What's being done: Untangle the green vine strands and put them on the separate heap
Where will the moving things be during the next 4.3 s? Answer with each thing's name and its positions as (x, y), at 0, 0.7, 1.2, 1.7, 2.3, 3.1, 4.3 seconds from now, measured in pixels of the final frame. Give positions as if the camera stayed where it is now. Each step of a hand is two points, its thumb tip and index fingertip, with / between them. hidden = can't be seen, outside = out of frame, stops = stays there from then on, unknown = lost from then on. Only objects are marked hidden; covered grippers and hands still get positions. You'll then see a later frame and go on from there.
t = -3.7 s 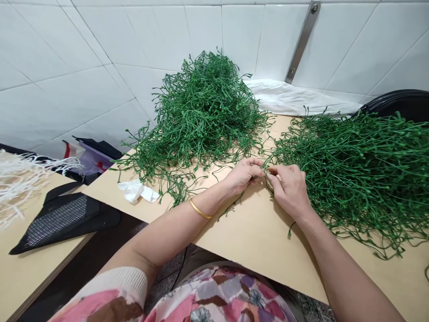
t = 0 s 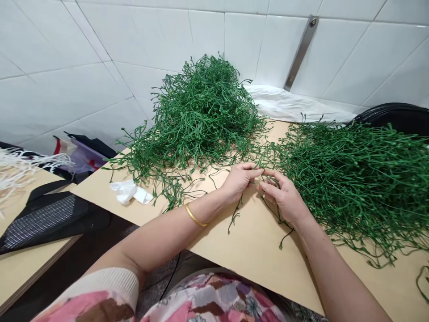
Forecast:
green vine strand: (259, 178) (243, 175) (250, 176) (260, 173) (261, 172) (259, 174) (267, 182)
left hand: (268, 171)/(260, 174) (259, 163)/(263, 164) (268, 168)/(258, 173) (271, 172)/(265, 178) (265, 173)/(256, 170) (269, 175)/(257, 175) (261, 160)/(260, 171)
right hand: (260, 182)/(259, 174) (247, 197)/(259, 211) (357, 129)/(375, 126) (272, 170)/(273, 166) (280, 170)/(278, 170) (289, 169)/(285, 160) (275, 176)/(269, 174)

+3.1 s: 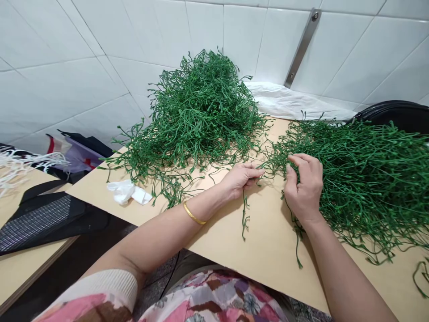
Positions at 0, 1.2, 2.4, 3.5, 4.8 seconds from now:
green vine strand: (259, 174) (267, 181) (262, 181) (261, 183) (261, 186)
left hand: (269, 174)/(257, 174) (261, 159)/(260, 170) (263, 168)/(257, 170) (260, 178)/(252, 177) (266, 177)/(259, 178)
right hand: (289, 168)/(286, 159) (275, 175)/(269, 173) (265, 180)/(263, 181) (265, 181)/(261, 177) (263, 184)/(260, 181)

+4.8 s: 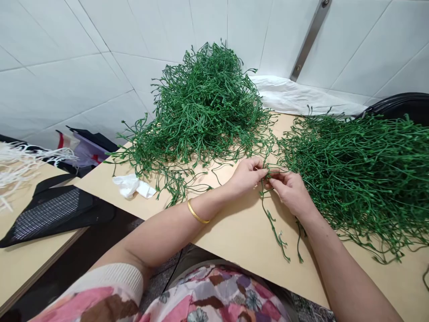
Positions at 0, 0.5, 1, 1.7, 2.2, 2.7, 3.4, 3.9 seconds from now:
right hand: (266, 179)/(263, 177) (269, 178)/(269, 176) (273, 179)/(266, 179) (273, 179)/(266, 178) (270, 180)/(268, 185) (270, 180)/(265, 183) (268, 182)/(265, 186) (268, 177)/(267, 179)

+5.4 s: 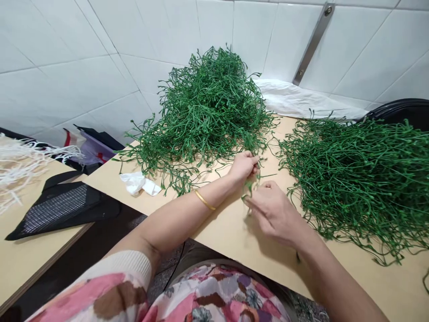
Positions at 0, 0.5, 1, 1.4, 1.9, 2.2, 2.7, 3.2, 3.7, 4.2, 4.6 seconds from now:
green vine strand: (251, 181) (253, 177) (260, 171) (271, 173) (278, 182) (279, 182) (276, 185) (296, 199) (294, 192) (284, 190) (288, 199)
left hand: (262, 160)/(256, 165) (264, 163)/(262, 160) (269, 161)/(264, 163) (269, 158)/(268, 166) (314, 170)/(302, 180) (309, 180)/(294, 185) (307, 183)/(296, 186) (337, 185)/(313, 186) (322, 176)/(301, 175) (289, 184)/(277, 183) (291, 192)/(288, 195)
right hand: (259, 200)/(257, 209) (282, 175)/(276, 185) (300, 164)/(287, 171) (338, 156)/(321, 166) (305, 169)/(301, 181) (298, 174)/(299, 188) (305, 173)/(305, 188) (335, 183)/(342, 210) (313, 169)/(311, 184) (289, 170)/(291, 185) (287, 178)/(284, 194)

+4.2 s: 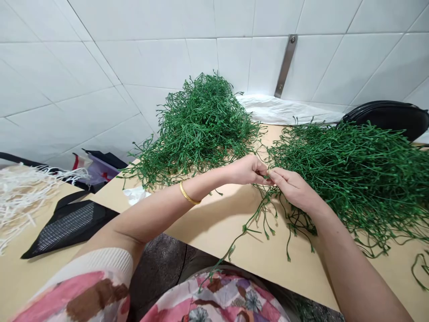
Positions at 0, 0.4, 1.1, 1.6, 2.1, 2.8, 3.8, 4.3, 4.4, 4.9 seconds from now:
green vine strand: (267, 191) (269, 199) (275, 193) (269, 206) (255, 195) (251, 196) (253, 197) (250, 195) stops
left hand: (270, 186)/(261, 186) (271, 193)/(269, 196) (278, 149)/(274, 152) (278, 180)/(258, 188) (269, 191)/(253, 192) (260, 191)/(252, 190) (258, 195)/(254, 195) (255, 192)/(253, 191) (257, 190)/(251, 191) (253, 195)/(251, 190)
right hand: (268, 174)/(273, 187) (266, 181)/(267, 196) (302, 145)/(295, 152) (279, 211)/(279, 205) (286, 175)/(284, 161) (266, 187)/(264, 190) (259, 196)/(254, 189) (256, 191)/(252, 186) stops

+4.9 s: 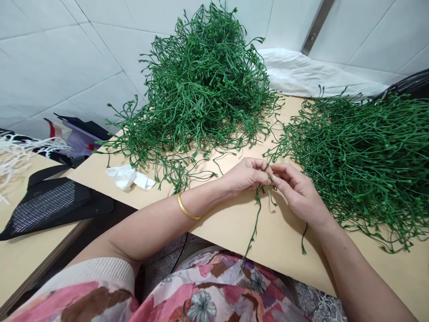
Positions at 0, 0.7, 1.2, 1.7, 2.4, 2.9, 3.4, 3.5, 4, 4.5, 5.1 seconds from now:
green vine strand: (265, 181) (266, 180) (267, 179) (268, 176) (268, 178) (268, 180) (278, 184) (273, 173) (265, 178) (270, 177) (269, 178)
left hand: (271, 182)/(268, 177) (274, 181)/(268, 177) (271, 184)/(270, 181) (273, 181)/(271, 182) (273, 183)/(263, 185) (275, 187)/(262, 185) (282, 197)/(272, 191) (282, 181)/(272, 184) (277, 174)/(265, 175) (275, 172)/(265, 173) (273, 169)/(267, 171)
right hand: (271, 179)/(267, 171) (274, 180)/(268, 175) (277, 184)/(271, 179) (280, 181)/(275, 177) (265, 187)/(269, 182) (273, 181)/(273, 189) (285, 188)/(284, 197) (291, 175)/(286, 184) (283, 177)/(278, 168) (274, 175)/(276, 185) (272, 179)/(274, 182)

